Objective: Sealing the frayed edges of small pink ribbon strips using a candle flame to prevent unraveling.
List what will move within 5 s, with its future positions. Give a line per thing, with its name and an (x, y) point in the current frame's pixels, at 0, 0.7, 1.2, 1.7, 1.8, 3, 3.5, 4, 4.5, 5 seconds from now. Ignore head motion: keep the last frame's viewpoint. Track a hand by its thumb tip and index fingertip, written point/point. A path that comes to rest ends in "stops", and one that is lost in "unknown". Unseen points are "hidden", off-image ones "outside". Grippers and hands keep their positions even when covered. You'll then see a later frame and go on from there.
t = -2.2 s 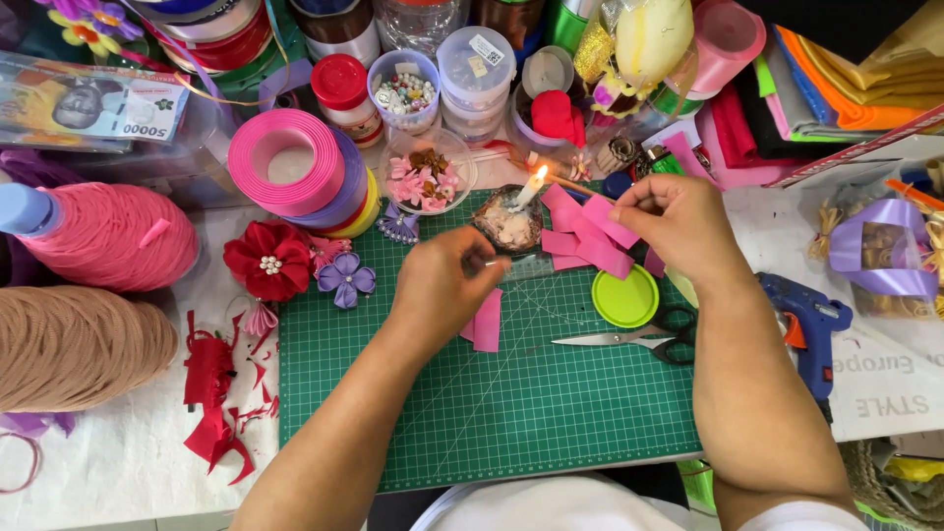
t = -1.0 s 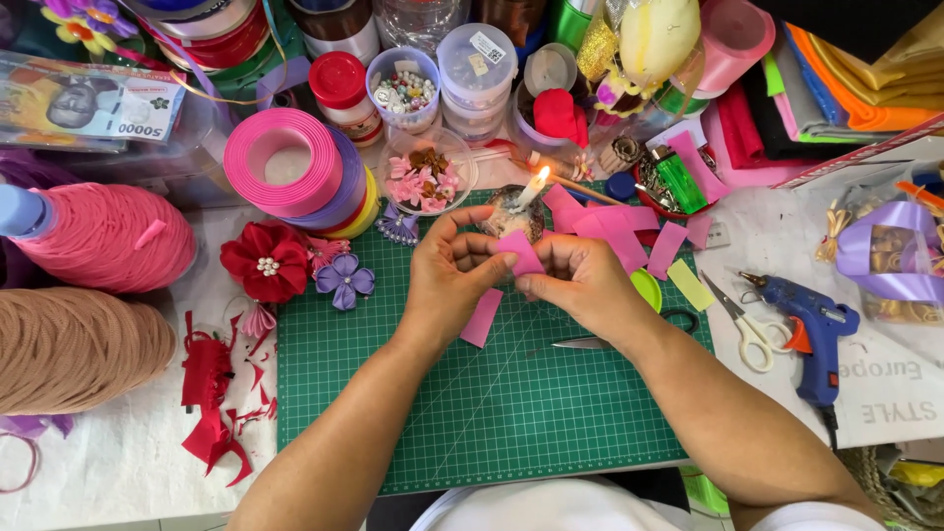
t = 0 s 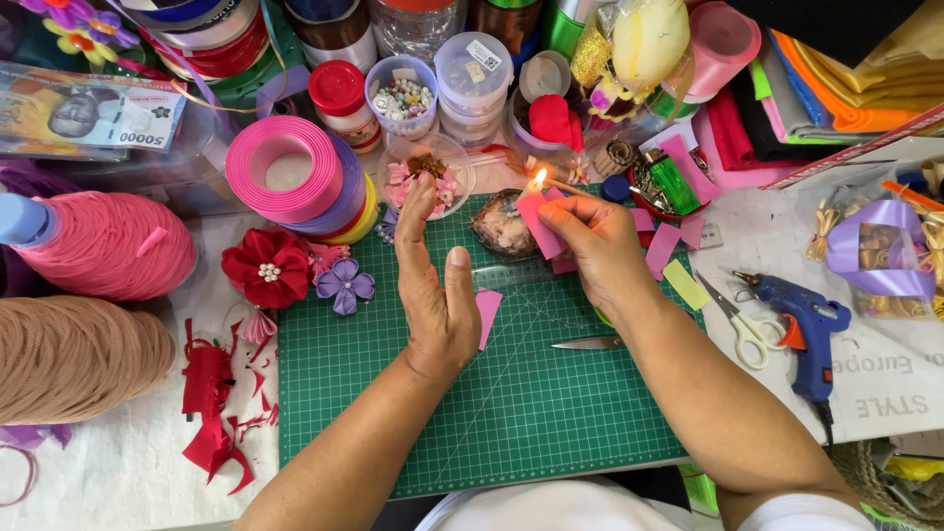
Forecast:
small pink ribbon strip: (541, 224) (548, 216) (557, 212) (568, 205) (569, 205) (531, 262) (537, 243) (544, 220) (551, 215) (556, 209)
left hand: (451, 244)/(431, 193) (454, 246)/(436, 194) (452, 246)/(437, 194) (457, 245)/(443, 195) (468, 244)/(462, 208) (519, 250)/(513, 249) (488, 242)/(469, 205) (454, 253)/(440, 193) stops
right hand: (538, 199)/(537, 209) (546, 201)/(545, 206) (555, 196)/(555, 198) (568, 187)/(570, 187) (569, 187)/(570, 187) (534, 244)/(534, 236) (542, 232)/(537, 231) (545, 211)/(548, 218) (548, 207)/(552, 212) (560, 202)/(561, 206)

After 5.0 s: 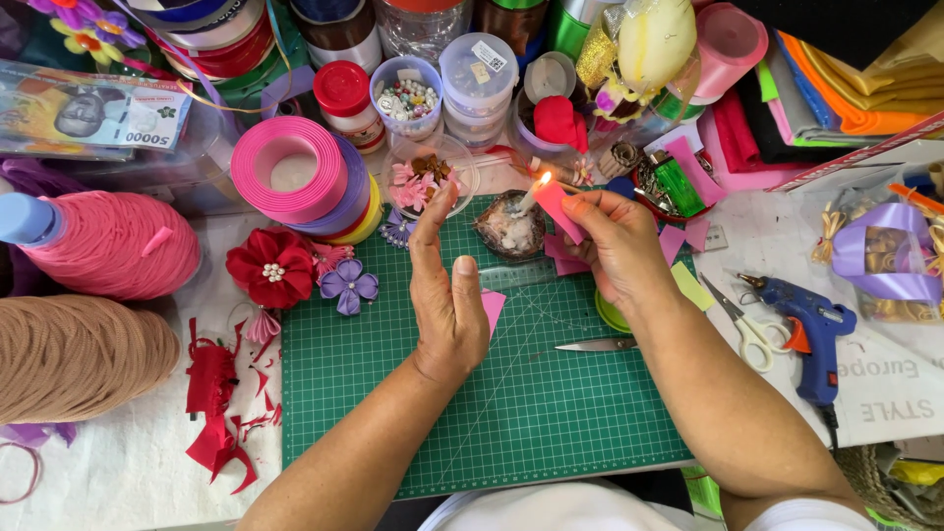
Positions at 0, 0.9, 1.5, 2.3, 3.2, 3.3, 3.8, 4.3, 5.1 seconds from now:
small pink ribbon strip: (561, 211) (571, 204) (558, 213) (616, 238) hidden hidden hidden hidden hidden
small pink ribbon strip: (493, 311) (493, 311) (493, 311) (493, 311) (483, 337) (483, 339) (495, 261) (529, 265) (561, 218)
left hand: (460, 254)/(448, 195) (461, 255)/(449, 196) (461, 254)/(449, 195) (482, 332)/(477, 291) (483, 335)/(469, 314) (483, 335)/(469, 317) (494, 240)/(492, 242) (517, 257)/(504, 233) (446, 308)/(381, 192)
right hand: (565, 204)/(566, 207) (573, 195)/(575, 197) (561, 204)/(561, 207) (628, 219)/(630, 206) (503, 318)/(505, 310) (503, 317)/(506, 312) (515, 274)/(517, 275) (522, 245)/(519, 246) (569, 198)/(568, 202)

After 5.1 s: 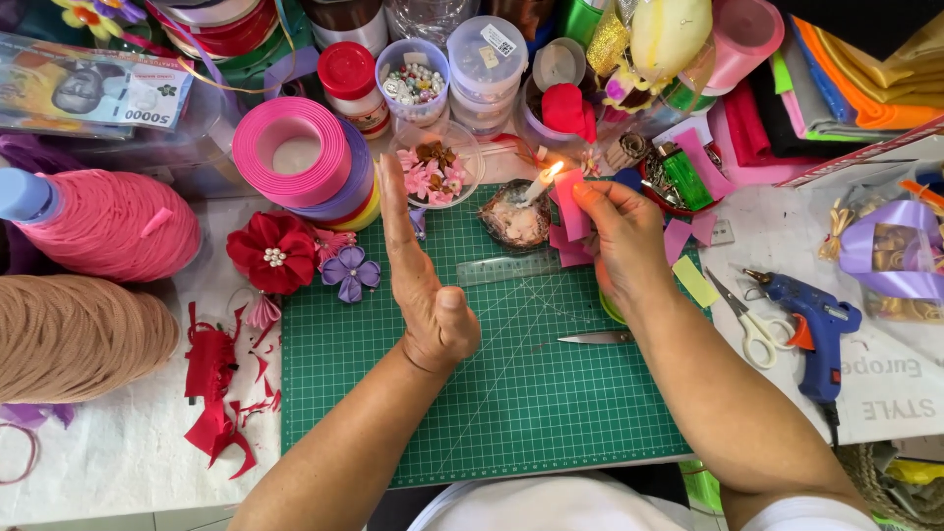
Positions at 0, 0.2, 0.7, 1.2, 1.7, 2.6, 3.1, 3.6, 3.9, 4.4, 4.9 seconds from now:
small pink ribbon strip: (572, 204) (571, 203) (564, 205) (555, 210) (547, 216) (530, 265) (535, 244) (547, 217) (550, 213) (557, 209) (564, 205)
left hand: (452, 294)/(388, 175) (452, 289)/(392, 174) (455, 288)/(395, 173) (456, 288)/(398, 173) (458, 286)/(402, 172) (518, 249)/(481, 184) (506, 241)/(463, 179) (488, 293)/(445, 198) (489, 285)/(446, 195) stops
right hand: (577, 187)/(575, 191) (577, 187)/(575, 191) (568, 183)/(566, 187) (559, 187)/(557, 197) (547, 194)/(546, 203) (522, 261)/(518, 243) (533, 230)/(529, 231) (551, 196)/(547, 198) (554, 195)/(550, 197) (562, 193)/(557, 195) (569, 190)/(566, 190)

